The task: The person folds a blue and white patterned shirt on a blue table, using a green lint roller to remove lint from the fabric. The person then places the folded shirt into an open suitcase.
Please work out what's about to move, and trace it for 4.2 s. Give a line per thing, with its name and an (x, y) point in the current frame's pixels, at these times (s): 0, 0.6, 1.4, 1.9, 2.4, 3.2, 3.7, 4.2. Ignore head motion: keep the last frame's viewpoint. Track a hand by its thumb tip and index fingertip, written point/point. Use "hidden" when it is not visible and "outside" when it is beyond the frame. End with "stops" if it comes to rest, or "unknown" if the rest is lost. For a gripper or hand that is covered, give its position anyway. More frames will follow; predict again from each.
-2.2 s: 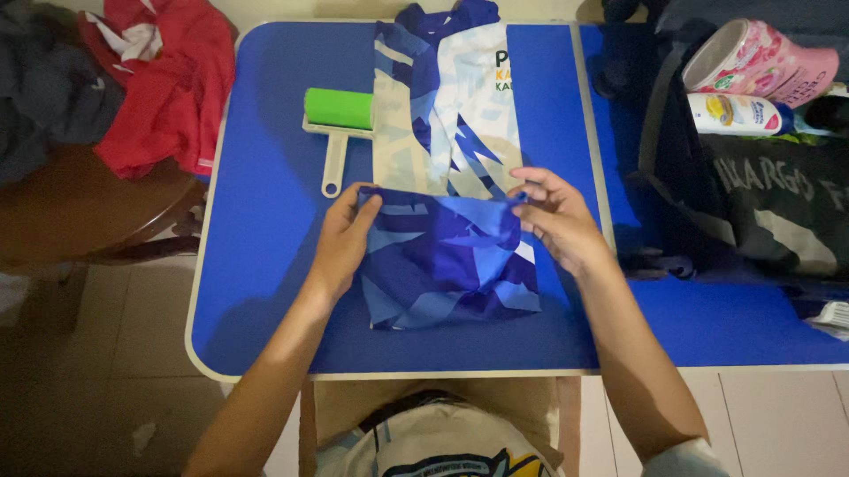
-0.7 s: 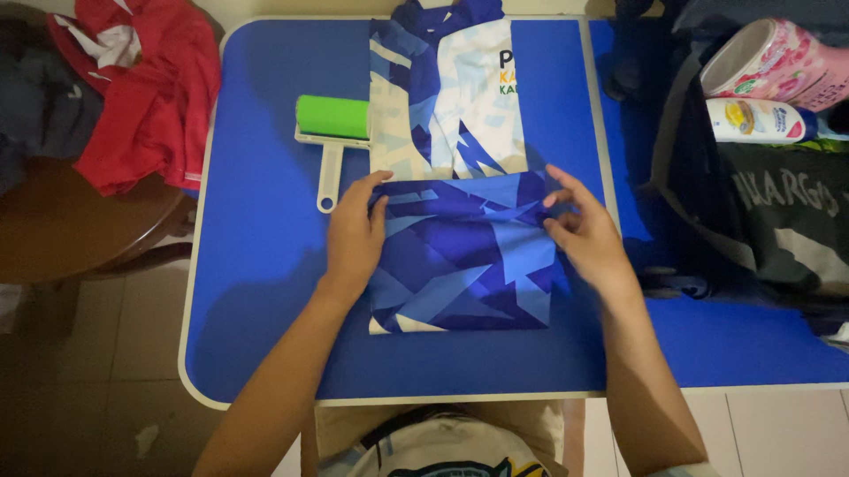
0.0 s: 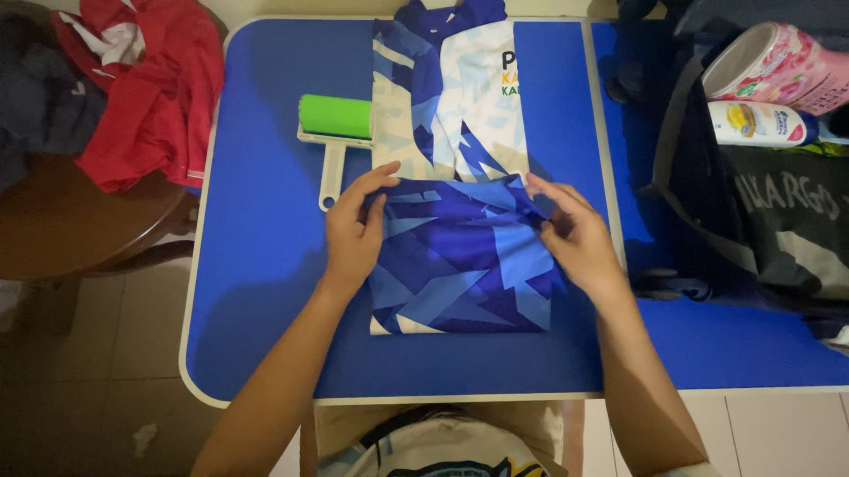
green lint roller with white handle: (336, 136) (336, 136) (336, 136) (336, 136) (323, 143) (454, 206) (466, 292) (421, 212)
left hand: (382, 199)/(394, 179) (413, 226)/(426, 198) (456, 262)/(444, 204) (406, 227)/(378, 177) (322, 186)/(307, 153) (443, 252)/(449, 210) (386, 198)/(389, 180) (382, 191)/(382, 174)
right hand: (546, 233)/(532, 181) (536, 224)/(539, 180) (459, 257)/(475, 203) (457, 256)/(481, 203) (457, 253)/(481, 199) (466, 258)/(477, 232) (477, 300)/(483, 304) (418, 231)/(420, 228)

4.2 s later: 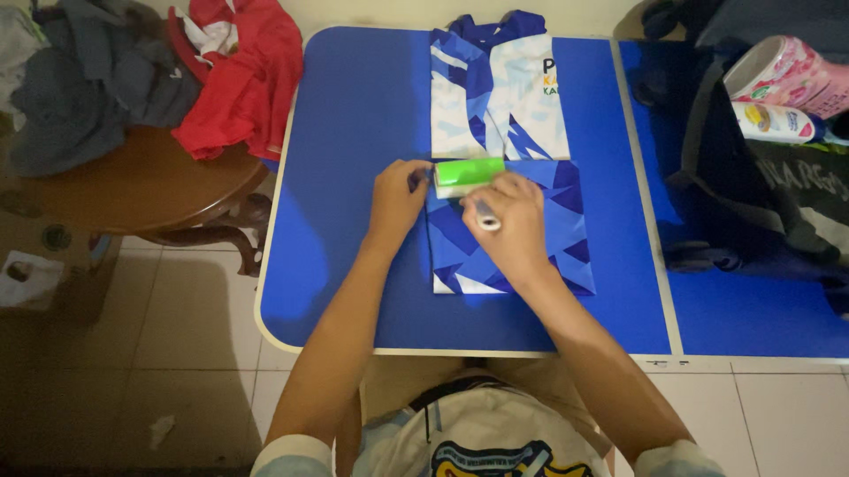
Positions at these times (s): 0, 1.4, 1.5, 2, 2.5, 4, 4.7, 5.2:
green lint roller with white handle: (472, 188) (492, 224) (490, 198) (515, 310) (509, 199) (555, 244) (578, 294) (474, 194)
left hand: (426, 179)/(429, 164) (429, 180)/(434, 166) (429, 179)/(434, 164) (430, 175)/(438, 162) (465, 212)/(455, 169) (433, 222)/(424, 180) (431, 217)/(426, 182) (425, 220)/(418, 181)
right hand: (468, 206)/(470, 203) (487, 251)/(484, 243) (479, 226)/(477, 216) (517, 336)/(511, 333) (506, 226)/(502, 212) (557, 273)/(555, 262) (585, 314)/(578, 308) (467, 228)/(462, 208)

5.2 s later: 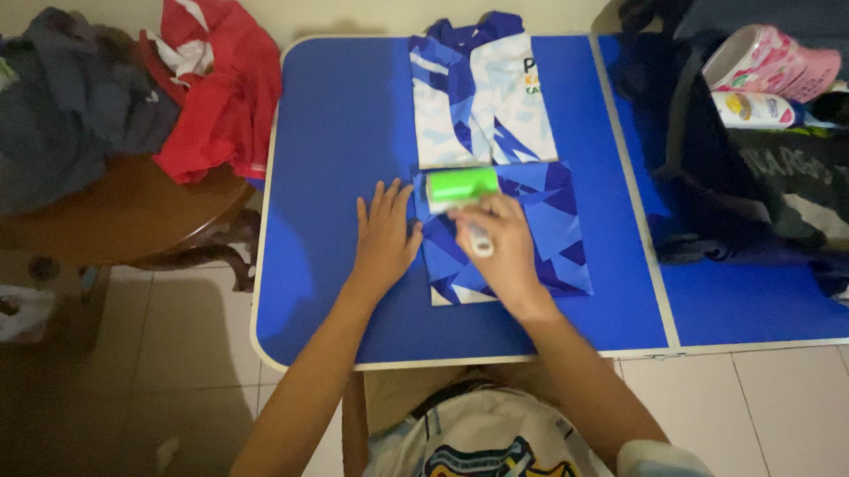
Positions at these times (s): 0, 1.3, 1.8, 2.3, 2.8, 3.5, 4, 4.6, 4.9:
green lint roller with white handle: (464, 199) (482, 286) (460, 199) (482, 264) (476, 235) (475, 187) (522, 289) (497, 208) (528, 283)
left hand: (418, 227)/(407, 188) (421, 227)/(413, 189) (417, 223)/(409, 187) (423, 222)/(411, 184) (422, 222)/(423, 188) (430, 227)/(410, 182) (431, 228)/(414, 183) (429, 226)/(414, 183) (444, 237)/(437, 191)
right hand: (460, 234)/(454, 214) (480, 314)/(477, 301) (457, 227)/(449, 213) (483, 291)/(475, 280) (477, 267)/(469, 255) (472, 220)/(465, 203) (531, 317)/(521, 306) (496, 242)/(489, 221) (530, 315)/(522, 296)

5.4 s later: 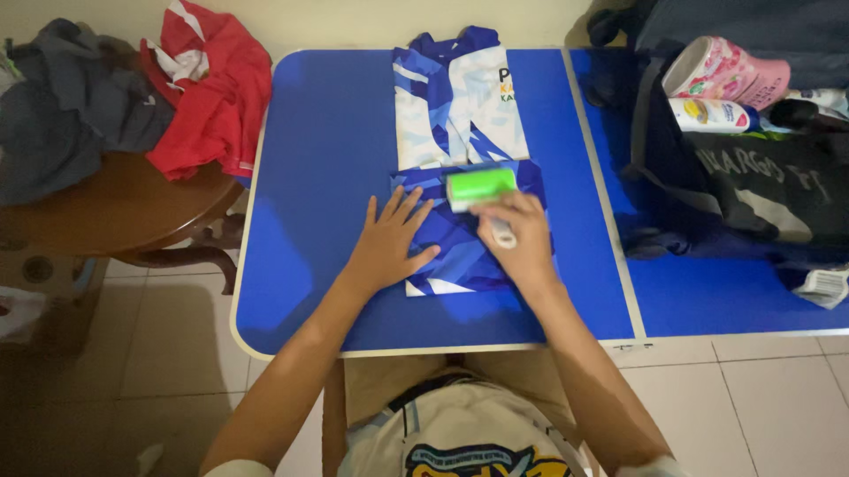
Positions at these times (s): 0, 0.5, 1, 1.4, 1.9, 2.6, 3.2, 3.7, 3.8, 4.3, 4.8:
green lint roller with white handle: (484, 199) (509, 262) (513, 235) (518, 272) (515, 243) (517, 182) (507, 266) (438, 192) (442, 208) (436, 208) (458, 280)
left hand: (437, 252)/(429, 201) (456, 249)/(455, 201) (464, 255)/(452, 207) (464, 246)/(454, 204) (466, 247)/(456, 202) (466, 242)/(453, 199) (393, 200)/(393, 183) (392, 202)/(390, 180) (392, 201)/(389, 179) (388, 203)/(390, 181) (394, 194)/(386, 175)
right hand: (482, 226)/(477, 208) (511, 292)/(504, 275) (515, 266)/(508, 247) (519, 309)/(512, 289) (517, 275)/(512, 258) (510, 202)/(506, 190) (514, 288)/(508, 278) (432, 215)/(428, 204) (439, 236)/(434, 224) (437, 229)/(427, 218) (464, 314)/(453, 300)

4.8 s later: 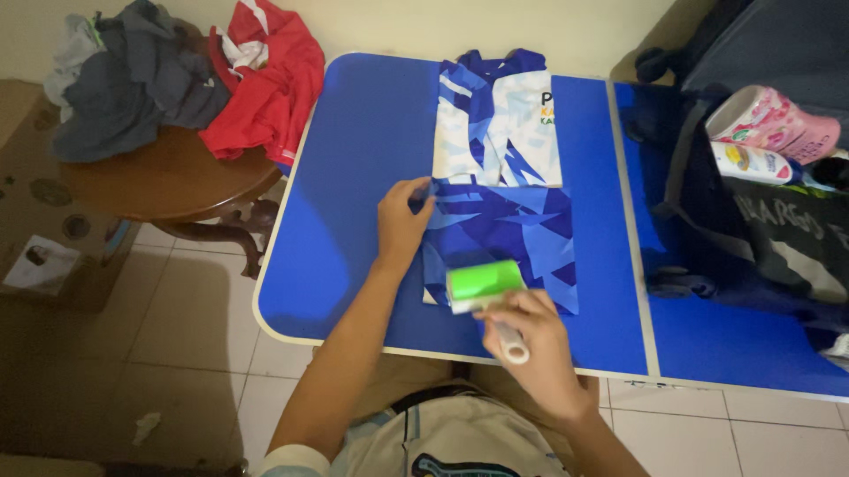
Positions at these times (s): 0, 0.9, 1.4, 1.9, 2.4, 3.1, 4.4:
green lint roller with white handle: (488, 295) (508, 314) (480, 203) (523, 315) (525, 236) (544, 222) (604, 188)
left hand: (432, 200)/(428, 179) (425, 201)/(433, 188) (425, 202)/(430, 185) (445, 215)/(446, 194) (467, 231)/(460, 197) (487, 256)/(479, 211) (484, 311)/(483, 248)
right hand: (489, 330)/(481, 314) (515, 346)/(508, 327) (475, 229)/(471, 213) (525, 347)/(518, 328) (520, 261)/(515, 242) (535, 238)/(532, 224) (590, 220)/(593, 195)

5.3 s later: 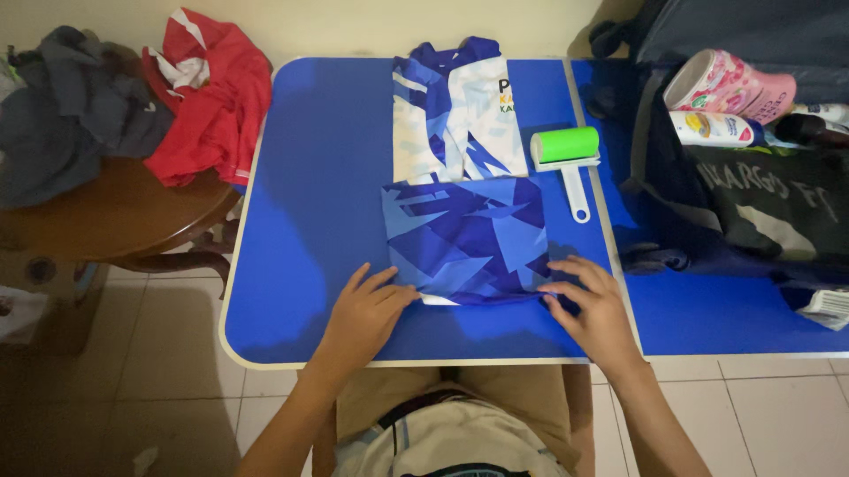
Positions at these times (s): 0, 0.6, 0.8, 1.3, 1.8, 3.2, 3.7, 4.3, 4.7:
blue and white patterned shirt: (462, 178) (458, 204) (453, 184) (456, 192) (450, 201) stops
left hand: (399, 306)/(412, 295) (384, 212)/(390, 197) (384, 167)/(387, 157) (394, 253)/(372, 205) (381, 267)/(374, 228) (383, 279)/(373, 238) (398, 268)/(391, 228) (395, 256)/(389, 217) (398, 268)/(402, 213)
right hand: (546, 301)/(543, 289) (555, 226)/(548, 216) (533, 176)/(529, 163) (527, 261)/(537, 238) (534, 288)/(533, 259) (526, 292)/(533, 246) (531, 290)/(530, 247) (535, 275)/(538, 236) (545, 267)/(540, 229)

